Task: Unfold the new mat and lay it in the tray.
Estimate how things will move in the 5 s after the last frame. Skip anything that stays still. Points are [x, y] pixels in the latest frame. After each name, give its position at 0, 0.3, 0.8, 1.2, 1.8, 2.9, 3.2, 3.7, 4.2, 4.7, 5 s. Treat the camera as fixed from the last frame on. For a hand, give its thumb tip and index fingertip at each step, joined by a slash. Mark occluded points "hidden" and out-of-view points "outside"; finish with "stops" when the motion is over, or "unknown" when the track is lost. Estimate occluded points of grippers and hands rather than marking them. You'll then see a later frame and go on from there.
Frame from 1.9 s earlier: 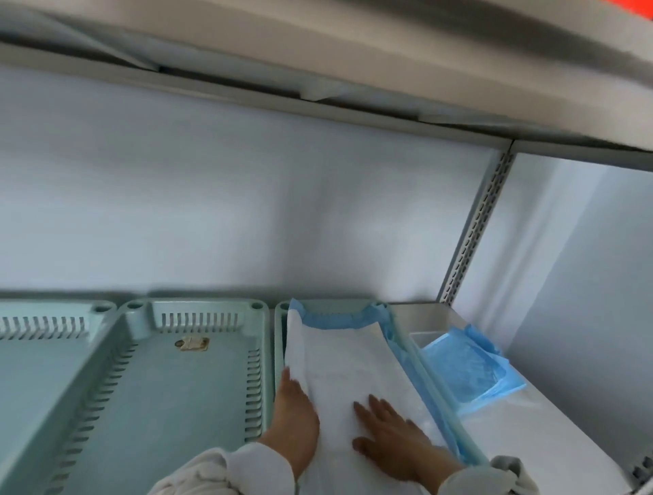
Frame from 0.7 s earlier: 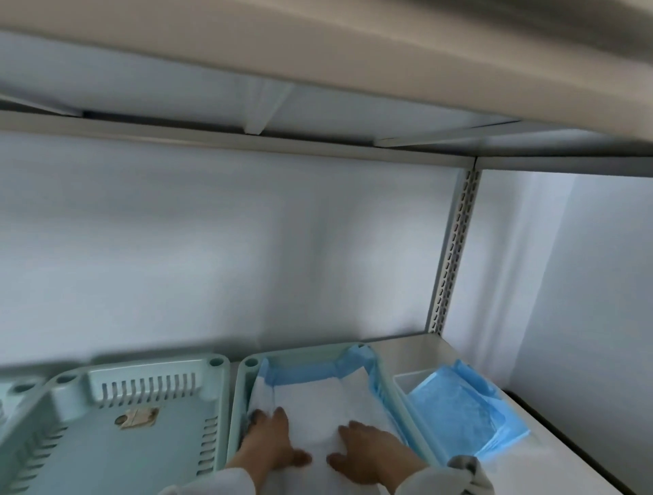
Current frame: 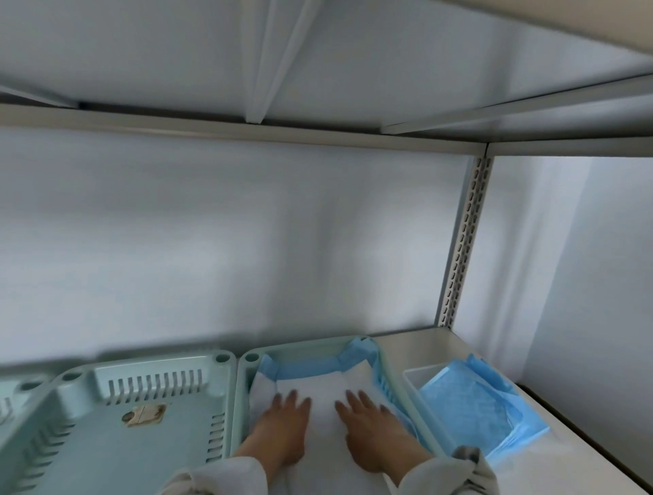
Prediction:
white pad with blue border: [322, 429] [322, 427] [321, 421] [332, 440] outside [338, 464] [337, 474] [339, 469] [343, 462] [343, 468] [349, 471]
left hand: [296, 434]/[303, 392] [312, 457]/[285, 395] [306, 424]/[297, 391] outside outside outside outside outside outside outside [384, 476]/[380, 430]
right hand: [348, 429]/[339, 395] [343, 427]/[362, 391] [339, 425]/[342, 388] [319, 492]/[338, 439] outside outside outside outside outside outside [458, 427]/[447, 398]

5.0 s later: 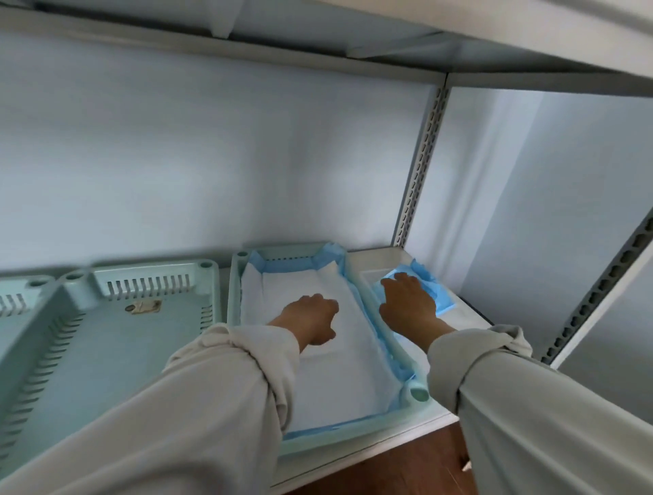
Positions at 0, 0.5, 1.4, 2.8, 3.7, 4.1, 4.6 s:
white pad with blue border: [423, 288] [403, 291] [373, 230] [15, 350] outside [60, 317] [85, 328]
left hand: [334, 328]/[334, 304] [346, 310]/[346, 287] [330, 301]/[329, 274] [15, 334]/[44, 351] outside/[25, 299] [21, 292]/[18, 289] [39, 306]/[64, 300]
right hand: [389, 298]/[384, 282] [416, 295]/[418, 289] [401, 239]/[396, 240] [134, 283]/[122, 279] [54, 327]/[46, 314] [146, 283]/[150, 278] [147, 279]/[185, 274]

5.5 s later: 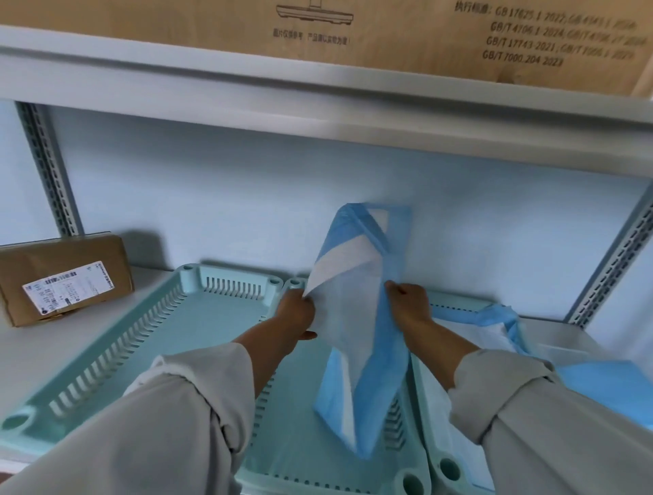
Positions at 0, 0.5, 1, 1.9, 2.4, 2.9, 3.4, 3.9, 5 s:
white pad with blue border: [359, 316] [360, 316] [363, 348] [377, 353] [386, 351] [336, 387] [327, 371] [344, 386] [360, 293]
left hand: [309, 301]/[319, 296] [291, 295]/[286, 288] [368, 378]/[344, 345] [367, 403]/[351, 364] [342, 369]/[361, 340] [267, 313]/[302, 305] [266, 290]/[293, 281] [271, 323]/[268, 324] [263, 299]/[263, 301]
right hand: [389, 280]/[382, 299] [435, 298]/[430, 305] [429, 297]/[415, 297] [391, 416]/[390, 380] [379, 410]/[382, 376] [379, 353]/[382, 358] [384, 331]/[408, 328] [390, 331]/[397, 335] [429, 327]/[442, 333]

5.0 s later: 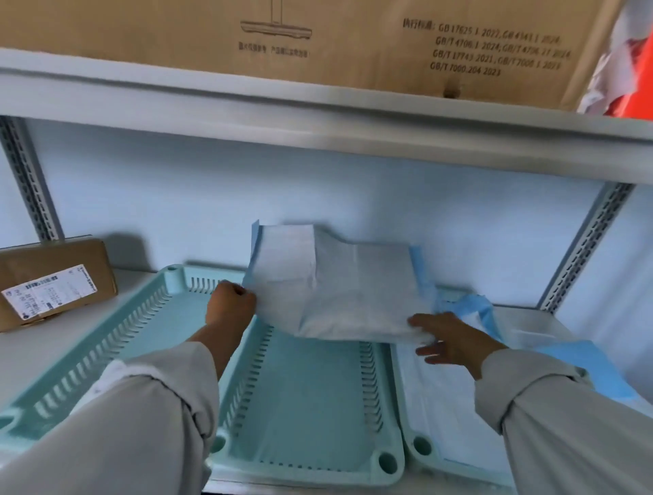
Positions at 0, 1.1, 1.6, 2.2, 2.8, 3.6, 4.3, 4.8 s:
white pad with blue border: [339, 288] [363, 373] [355, 368] [335, 341] [321, 359] [298, 358] [302, 349] [301, 347]
left hand: [245, 296]/[245, 299] [348, 430]/[352, 391] [324, 416]/[332, 393] [319, 323]/[310, 348] [291, 291]/[310, 281] [295, 294]/[304, 293] [314, 290]/[293, 303] [306, 274]/[298, 298]
right hand: [403, 317]/[417, 323] [453, 414]/[472, 403] [371, 436]/[358, 399] [361, 347]/[342, 331] [332, 259]/[361, 222] [357, 252]/[368, 255] [365, 237]/[387, 231] [385, 225]/[398, 231]

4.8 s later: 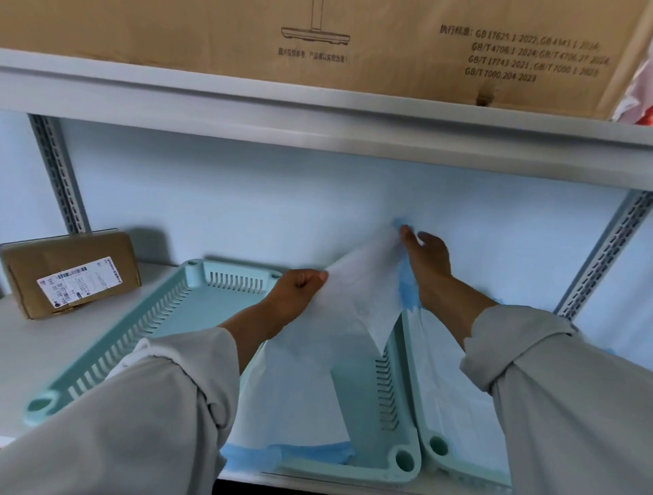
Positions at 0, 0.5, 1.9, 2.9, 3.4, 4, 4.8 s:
white pad with blue border: [321, 342] [323, 335] [297, 368] [304, 373] [409, 239] [356, 346] [351, 353]
left hand: [328, 271]/[320, 294] [311, 241]/[324, 247] [269, 369]/[276, 331] [263, 362]/[280, 337] [348, 263]/[343, 256] [327, 353]/[338, 355] [293, 363]/[302, 355]
right hand: [406, 225]/[418, 231] [382, 281]/[392, 300] [318, 335]/[318, 330] [326, 358]/[336, 357] [389, 249]/[381, 251] [369, 380]/[370, 369] [367, 369]/[384, 362]

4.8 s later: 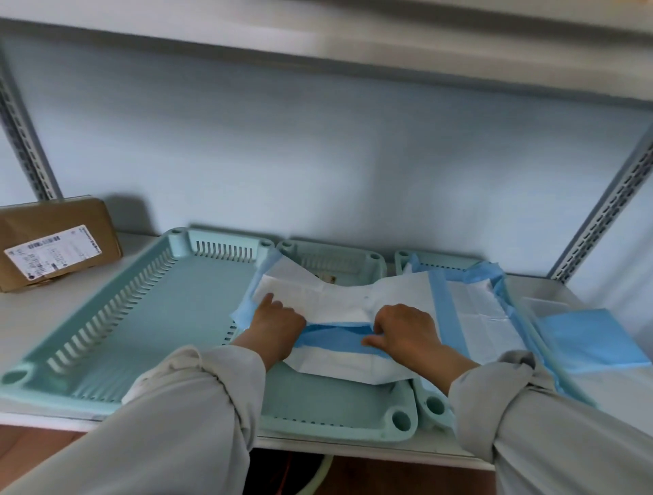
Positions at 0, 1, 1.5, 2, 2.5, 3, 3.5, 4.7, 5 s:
white pad with blue border: [345, 318] [348, 345] [341, 338] [344, 355] [340, 364] [370, 369] [363, 358] [384, 226] [345, 279]
left hand: [285, 330]/[294, 322] [289, 366]/[275, 354] [279, 411]/[280, 389] [278, 401]/[263, 382] [324, 364]/[314, 386] [352, 387]/[347, 378] [408, 449]/[407, 435] [352, 205]/[358, 214] [291, 252]/[300, 281]
right hand: [361, 334]/[379, 326] [368, 418]/[408, 406] [341, 369]/[341, 361] [354, 419]/[338, 404] [338, 404]/[335, 402] [422, 370]/[421, 360] [437, 365]/[460, 353] [437, 175]/[417, 176] [352, 313]/[340, 320]

